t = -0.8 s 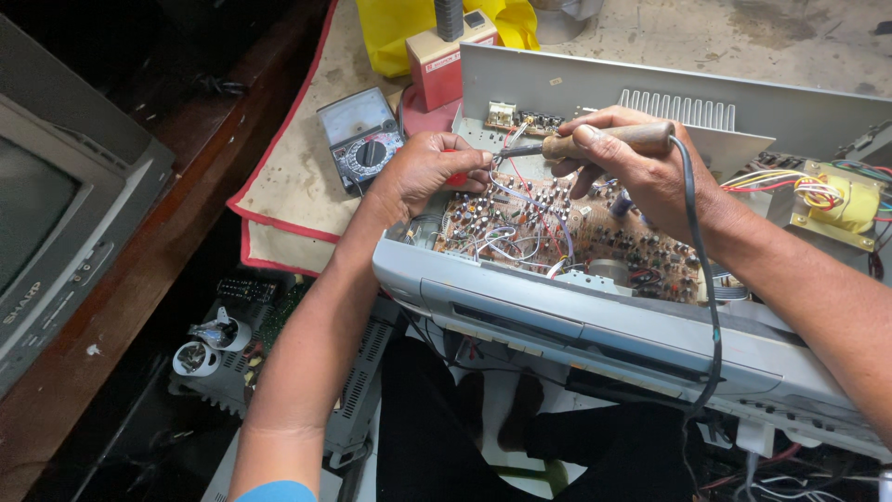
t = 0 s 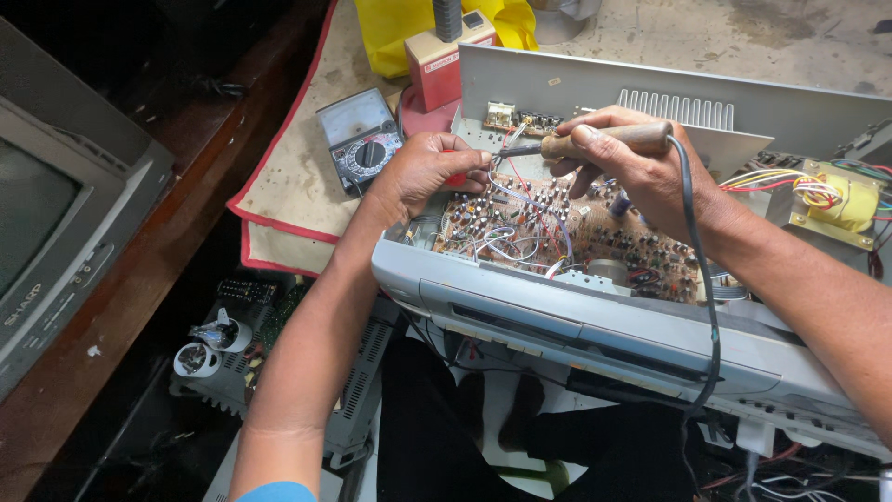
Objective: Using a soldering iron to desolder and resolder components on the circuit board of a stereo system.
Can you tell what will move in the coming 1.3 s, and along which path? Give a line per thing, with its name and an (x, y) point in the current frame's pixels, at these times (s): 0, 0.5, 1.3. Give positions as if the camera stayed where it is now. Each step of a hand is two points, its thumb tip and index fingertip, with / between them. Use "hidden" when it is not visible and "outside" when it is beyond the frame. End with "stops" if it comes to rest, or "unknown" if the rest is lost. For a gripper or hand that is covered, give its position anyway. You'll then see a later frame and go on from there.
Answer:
soldering iron with wooden handle: (592, 142) (599, 131) (599, 124)
left hand: (489, 159)/(484, 166) (488, 160)/(481, 166) (309, 162)/(315, 162)
right hand: (578, 135)/(560, 140) (589, 120)/(568, 125) (592, 114)/(574, 115)

